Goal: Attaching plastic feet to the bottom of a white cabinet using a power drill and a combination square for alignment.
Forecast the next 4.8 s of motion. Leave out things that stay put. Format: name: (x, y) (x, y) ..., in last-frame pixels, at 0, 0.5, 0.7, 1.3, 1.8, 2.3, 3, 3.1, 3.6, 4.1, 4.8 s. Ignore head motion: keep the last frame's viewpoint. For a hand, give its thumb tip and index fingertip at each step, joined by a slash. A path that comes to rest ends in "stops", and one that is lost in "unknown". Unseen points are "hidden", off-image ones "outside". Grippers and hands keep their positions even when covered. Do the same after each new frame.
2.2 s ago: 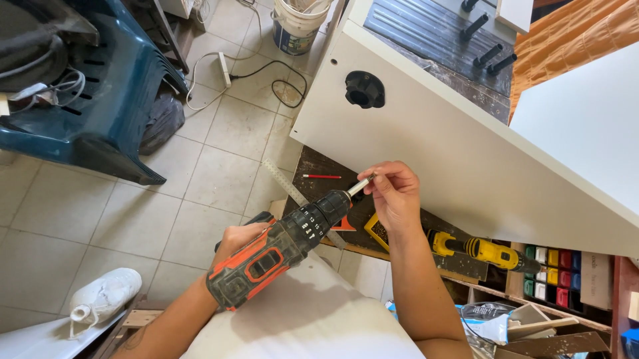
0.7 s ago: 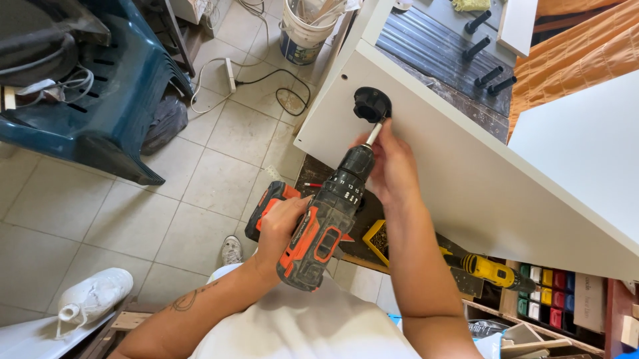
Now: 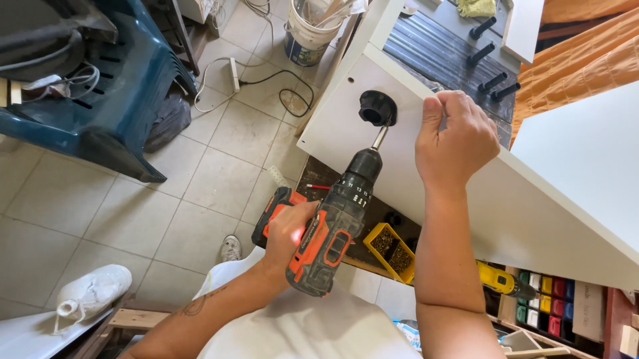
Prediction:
orange and black cordless drill: (332, 224) (329, 224) (329, 221) (328, 220) (329, 217) (319, 218) (317, 256) (319, 258) (303, 309) outside outside
left hand: (336, 222)/(330, 210) (331, 215)/(331, 212) (337, 219)/(333, 214) (338, 222)/(331, 216) (339, 218)/(330, 219) (298, 207)/(317, 203) (322, 256)/(316, 240) (325, 261)/(317, 247) (295, 301)/(293, 286) (250, 355)/(254, 337) (260, 348)/(265, 338)
right hand: (431, 93)/(435, 104) (432, 92)/(435, 102) (432, 94)/(435, 101) (430, 97)/(434, 103) (428, 99)/(433, 106) (438, 107)/(440, 107) (383, 238)/(384, 233) (385, 236)/(384, 234) (389, 236)/(389, 235) (389, 233)/(388, 235) (356, 239)/(356, 238)

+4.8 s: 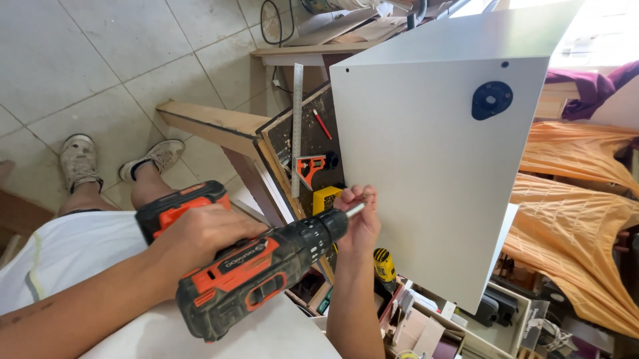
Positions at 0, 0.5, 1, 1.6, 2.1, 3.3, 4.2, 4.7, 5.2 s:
orange and black cordless drill: (258, 271) (281, 254) (364, 186) (398, 168) (403, 162) (408, 157) (408, 153) (407, 151) (403, 153)
small brass screw: (366, 203) (386, 194) (440, 127) (473, 118) (474, 116) (478, 101) (478, 100) hidden hidden
left hand: (255, 249)/(270, 240) (287, 239)/(291, 230) (360, 184)/(362, 167) (382, 166)/(393, 144) (385, 162)/(396, 140) (386, 157)/(391, 146) (392, 154)/(397, 146) (391, 154)/(396, 148) (384, 151)/(395, 144)
right hand: (362, 194)/(363, 194) (391, 193)/(388, 192) (439, 132)/(436, 129) (470, 122)/(472, 116) (467, 119)/(470, 116) (545, 92)/(528, 126) stops

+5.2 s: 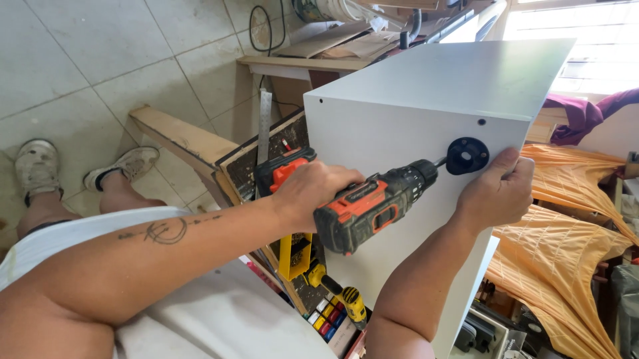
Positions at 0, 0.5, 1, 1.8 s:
orange and black cordless drill: (366, 206) (383, 206) (383, 199) (374, 187)
left hand: (347, 202)/(360, 195) (366, 203)/(385, 188) (363, 202)/(376, 188) (363, 203)/(362, 199)

